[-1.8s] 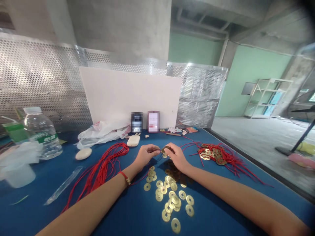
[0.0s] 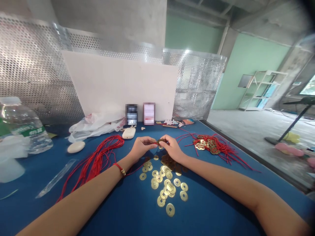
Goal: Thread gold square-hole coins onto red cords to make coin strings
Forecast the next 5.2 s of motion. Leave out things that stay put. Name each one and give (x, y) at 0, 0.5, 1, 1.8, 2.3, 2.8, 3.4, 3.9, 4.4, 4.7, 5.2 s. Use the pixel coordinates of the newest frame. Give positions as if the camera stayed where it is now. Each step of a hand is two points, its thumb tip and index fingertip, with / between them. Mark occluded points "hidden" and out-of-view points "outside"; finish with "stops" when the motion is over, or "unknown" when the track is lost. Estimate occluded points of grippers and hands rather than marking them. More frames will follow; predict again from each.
red cord: (156, 144) (156, 143) (157, 144) (157, 146) (157, 146) (153, 142) (164, 125) (163, 126) (161, 131) (157, 142) (158, 144)
gold square-hole coin: (158, 142) (159, 143) (158, 142) (157, 143) (156, 142) (152, 138) (149, 136) (149, 136) (151, 138) (153, 140) (155, 141)
left hand: (158, 146)/(157, 143) (158, 145)/(156, 143) (158, 145)/(156, 143) (158, 145)/(157, 144) (158, 145)/(157, 141) (152, 139)/(150, 137) (150, 137)/(148, 136) (151, 137)/(148, 136) (153, 140)/(150, 138) (155, 141)/(151, 138) (156, 144)/(153, 140)
right hand: (160, 141)/(161, 144) (163, 139)/(163, 141) (161, 141)/(157, 141) (159, 143)/(157, 146) (158, 144)/(158, 146) (156, 144)/(155, 145) (211, 94)/(206, 92) (212, 95)/(209, 93) (162, 132)/(162, 139) (157, 143)/(160, 150) (156, 144)/(159, 152)

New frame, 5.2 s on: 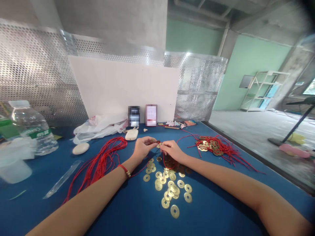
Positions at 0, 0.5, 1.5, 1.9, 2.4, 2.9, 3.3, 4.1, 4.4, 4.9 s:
right hand: (159, 145)/(162, 153) (161, 144)/(163, 151) (164, 141)/(162, 145) (162, 143)/(161, 147) (162, 143)/(161, 147) (161, 144)/(160, 148) (166, 139)/(164, 142) (161, 146)/(162, 151) (160, 146)/(163, 153) (159, 147)/(161, 154)

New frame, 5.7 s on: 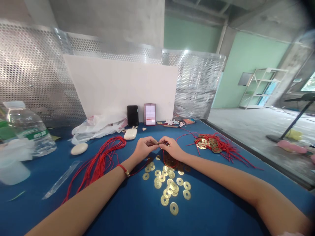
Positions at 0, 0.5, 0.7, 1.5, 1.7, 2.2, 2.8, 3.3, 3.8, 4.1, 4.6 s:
red cord: (160, 146) (168, 140) (173, 142) (173, 149) (173, 150) (173, 148) (159, 149) (158, 147) (158, 146) (157, 146) (159, 150)
gold square-hole coin: hidden hidden hidden hidden hidden (183, 128) (160, 145) stops
right hand: (160, 145)/(160, 145) (179, 122)/(182, 124) (196, 115)/(200, 117) (191, 131)/(190, 132) (189, 132)/(189, 132) (182, 130)/(182, 133) (160, 145)/(160, 143) (160, 145)/(161, 144) (160, 144)/(162, 144) (161, 146)/(157, 146) (162, 149)/(163, 152)

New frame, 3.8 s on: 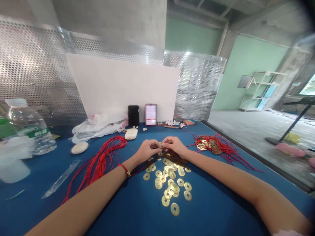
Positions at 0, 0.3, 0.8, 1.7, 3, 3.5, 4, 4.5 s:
red cord: (159, 147) (158, 146) (160, 150) (158, 149) (171, 140) (173, 142) (159, 145) (161, 147)
right hand: (161, 144)/(163, 145) (162, 147)/(158, 146) (163, 149)/(164, 152) (161, 152)/(162, 152) (182, 125)/(183, 128) (206, 121)/(207, 120) (163, 145)/(161, 143) (163, 146)/(163, 146)

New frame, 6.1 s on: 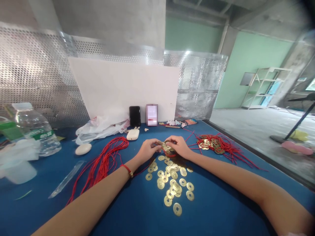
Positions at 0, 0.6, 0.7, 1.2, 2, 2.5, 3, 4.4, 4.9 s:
red cord: (163, 147) (163, 147) (163, 147) (163, 147) (164, 146) (163, 145) (169, 134) (164, 145) (164, 146)
right hand: (166, 143)/(165, 144) (165, 146)/(163, 147) (166, 146)/(163, 147) (165, 147)/(163, 143) (164, 144)/(165, 147) (166, 137)/(166, 147) (195, 109)/(190, 111) (164, 144)/(165, 148) (166, 145)/(164, 146)

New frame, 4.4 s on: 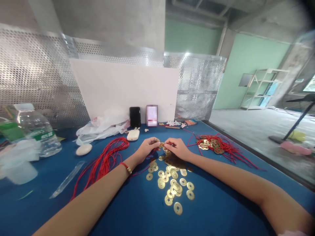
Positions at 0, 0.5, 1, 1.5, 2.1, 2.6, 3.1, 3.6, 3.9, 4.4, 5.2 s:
left hand: (162, 143)/(159, 145) (163, 145)/(161, 147) (163, 145)/(161, 147) (163, 146)/(161, 147) (163, 146)/(161, 146) (163, 145)/(162, 147) (163, 146)/(162, 147) (163, 146)/(161, 147) (163, 145)/(161, 147) (163, 145)/(161, 146) (166, 150)/(163, 150)
right hand: (165, 144)/(165, 148) (166, 145)/(165, 146) (167, 142)/(162, 141) (166, 143)/(162, 144) (166, 142)/(163, 143) (167, 142)/(163, 144) (167, 143)/(163, 144) (168, 142)/(163, 144) (168, 142)/(163, 143) (165, 146)/(160, 144) (166, 149)/(167, 152)

